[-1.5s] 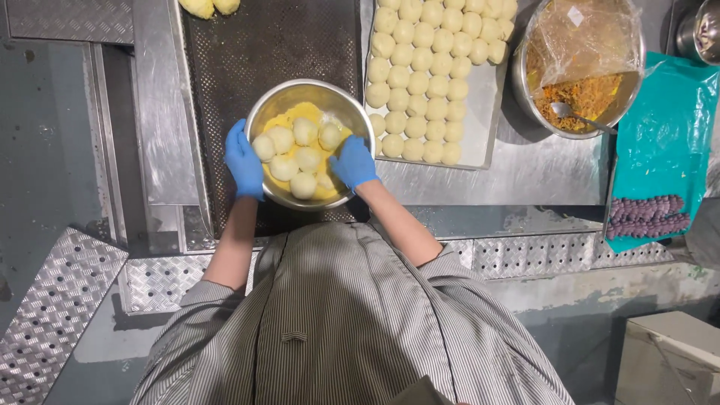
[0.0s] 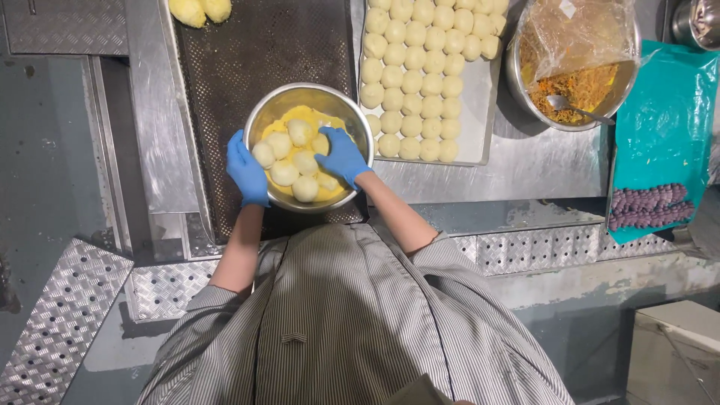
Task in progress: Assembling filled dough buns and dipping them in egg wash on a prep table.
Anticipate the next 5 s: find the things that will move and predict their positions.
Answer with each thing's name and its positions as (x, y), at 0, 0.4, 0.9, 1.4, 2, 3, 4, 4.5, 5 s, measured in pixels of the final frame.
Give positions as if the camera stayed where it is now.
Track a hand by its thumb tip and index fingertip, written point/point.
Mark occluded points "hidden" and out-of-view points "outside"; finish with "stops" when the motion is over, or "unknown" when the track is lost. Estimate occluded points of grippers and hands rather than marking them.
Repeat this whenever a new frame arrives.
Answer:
coated dough bun: (321, 144) (327, 138) (293, 73) hidden hidden (260, 8) stops
coated dough bun: (300, 132) (300, 132) (300, 132) (300, 132) (314, 130) (318, 130) (290, 6) stops
coated dough bun: (279, 144) (279, 144) (279, 144) (279, 144) (288, 143) hidden (282, 148) (312, 138) (312, 131)
coated dough bun: (263, 154) (263, 154) (263, 154) (263, 154) (263, 154) (263, 154) hidden hidden (285, 131)
left hand: (240, 142)/(244, 132) (250, 142)/(242, 130) (303, 84)/(296, 54) unknown
right hand: (316, 157)/(321, 130) (332, 135)/(319, 122) (325, 150)/(320, 117) (326, 151)/(320, 141) (324, 136)/(322, 138) (327, 139)/(330, 123) (312, 159)/(288, 132) (324, 149)/(319, 119) (315, 161)/(319, 157)

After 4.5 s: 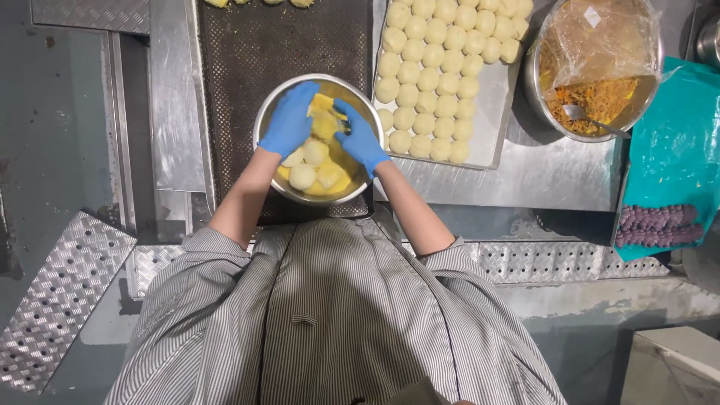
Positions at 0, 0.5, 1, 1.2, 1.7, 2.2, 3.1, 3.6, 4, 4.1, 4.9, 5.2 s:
coated dough bun: (324, 124) (325, 117) (316, 127) (318, 126) (324, 126) (353, 3) outside stops
coated dough bun: hidden (298, 113) hidden hidden hidden hidden (331, 106) (331, 106) (337, 106) (344, 108) (322, 84) (236, 16)
left hand: (310, 120)/(319, 93) (299, 121)/(285, 106) (297, 123)/(294, 107) (299, 126)/(299, 110) (322, 148)/(320, 112) (356, 13)/outside (307, 102)/(305, 103) (308, 120)/(308, 117) (335, 109)/(336, 91) (346, 115)/(343, 91) (301, 73)/(316, 72) (238, 3)/(231, 2)
right hand: (335, 135)/(334, 105) (324, 148)/(328, 145) (323, 135)/(319, 111) (328, 138)/(325, 113) (321, 126)/(327, 111) (336, 151)/(333, 136) (335, 141)/(334, 128) (330, 131)/(338, 128) (355, 114)/(357, 97) (360, 116)/(361, 97) (367, 133)/(370, 110) (369, 137)/(372, 115)

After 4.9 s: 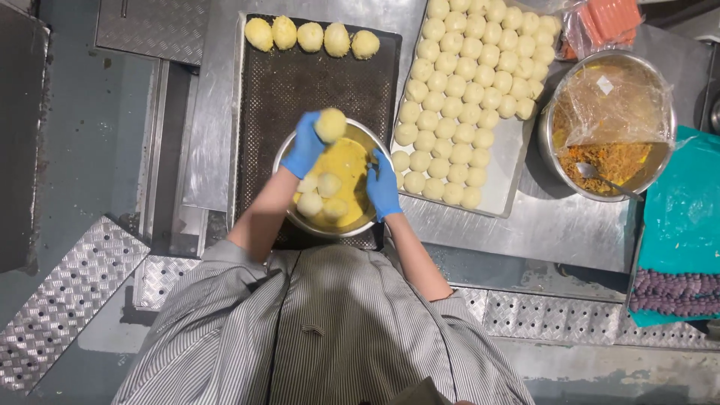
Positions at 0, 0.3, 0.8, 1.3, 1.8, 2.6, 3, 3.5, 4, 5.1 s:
coated dough bun: (331, 124) (262, 63) (249, 50) stops
coated dough bun: (328, 185) (328, 185) (328, 185) (342, 149) (343, 141) (313, 99) (297, 52) (280, 65) stops
coated dough bun: (306, 182) (306, 182) (306, 182) (306, 182) (306, 182) (306, 182) (306, 182) (327, 161) (325, 150) (317, 75)
coated dough bun: (335, 209) (335, 209) (335, 209) (335, 209) (335, 209) (335, 209) (335, 209) (335, 209) (335, 209) (337, 176)
left hand: (314, 113)/(329, 113) (267, 53)/(262, 52) (311, 113)/(308, 97) (326, 167)/(324, 147) (330, 148)/(331, 142) (327, 110)/(317, 93) (303, 68)/(296, 37) (318, 156)/(317, 146) (314, 153)/(315, 144) (312, 85)/(315, 62)
right hand: (371, 170)/(375, 150) (372, 174)/(376, 154) (343, 185)/(332, 151) (349, 170)/(358, 152) (344, 162)/(348, 150) (339, 183)/(340, 151) (330, 175)/(327, 162) (354, 176)/(341, 134) (341, 171)/(344, 152) (337, 186)/(340, 163)

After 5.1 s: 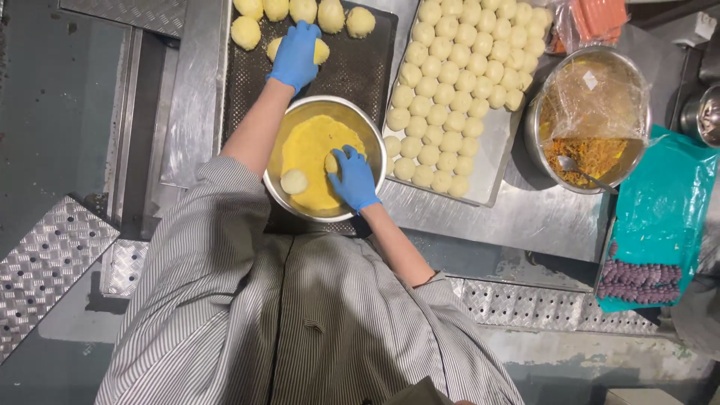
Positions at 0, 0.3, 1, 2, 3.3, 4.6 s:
coated dough bun: (278, 49) (279, 42) (284, 24) stops
coated dough bun: (316, 52) (315, 51) (300, 47) (312, 28) stops
coated dough bun: (294, 181) (294, 181) (294, 181) (304, 158) (305, 144) (307, 139)
coated dough bun: (333, 164) (335, 170) (336, 160) (348, 136) (345, 146) (342, 157)
left hand: (310, 62)/(316, 37) (290, 44)/(291, 32) (316, 52)/(306, 25) (304, 164)/(302, 152) (318, 160)/(320, 140) (320, 164)/(324, 149)
right hand: (330, 173)/(334, 149) (331, 184)/(335, 156) (333, 171)/(340, 145) (324, 190)/(343, 160) (349, 155)/(346, 136) (339, 170)/(340, 144)

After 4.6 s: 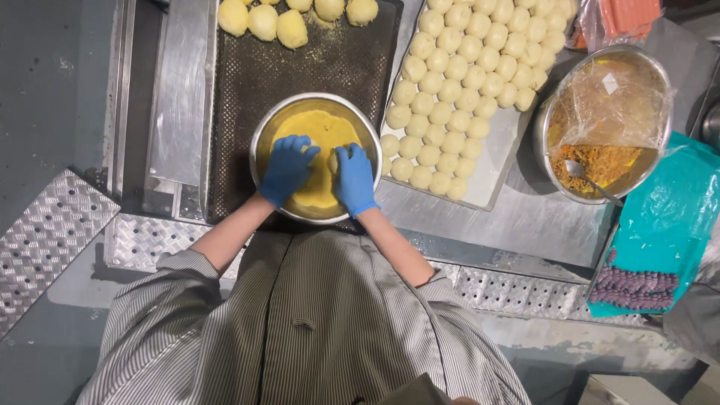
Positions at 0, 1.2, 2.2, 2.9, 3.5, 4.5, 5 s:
steel bowl of yellow coating: (316, 159) (316, 159) (324, 161) (300, 145) stops
coated dough bun: (297, 154) (328, 54) (324, 32) stops
coated dough bun: (338, 162) (354, 63) (356, 43) stops
left hand: (315, 170)/(319, 155) (314, 58)/(318, 37) (285, 146)/(291, 127) (392, 147)/(400, 126) (499, 253)/(507, 244) (478, 238)/(490, 228) (476, 233)/(486, 219)
right hand: (335, 176)/(336, 150) (351, 70)/(372, 48) (350, 176)/(354, 148) (466, 285)/(510, 282) outside outside outside

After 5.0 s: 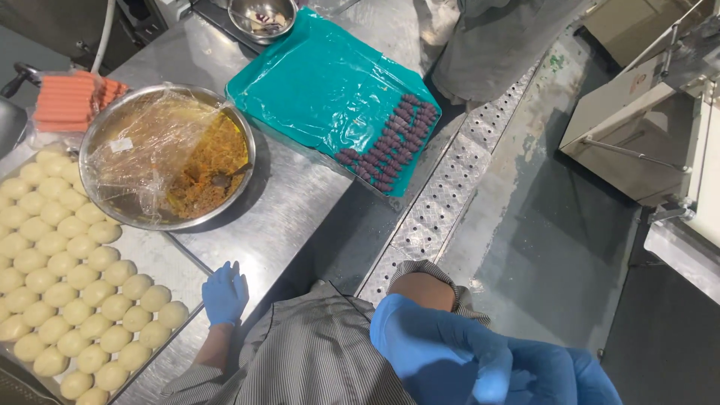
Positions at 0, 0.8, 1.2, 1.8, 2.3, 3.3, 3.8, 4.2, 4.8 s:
plain pale dough piece: hidden hidden hidden hidden hidden (136, 262) (222, 255) (270, 252) (264, 257)
left hand: (242, 277)/(229, 264) (246, 278)/(233, 265) (248, 279)/(234, 265) (245, 278)/(234, 264) (246, 279)/(236, 262) (163, 274)/(163, 272) (229, 263)/(221, 256) (264, 253)/(258, 248) (268, 275)/(258, 249)
right hand: (498, 389)/(507, 393) (478, 342)/(465, 344) (437, 402)/(414, 374) (371, 402)/(340, 354) (348, 352)/(356, 311) (278, 257)/(275, 257) (272, 254)/(266, 252) (273, 251)/(274, 236) (275, 270)/(262, 252)

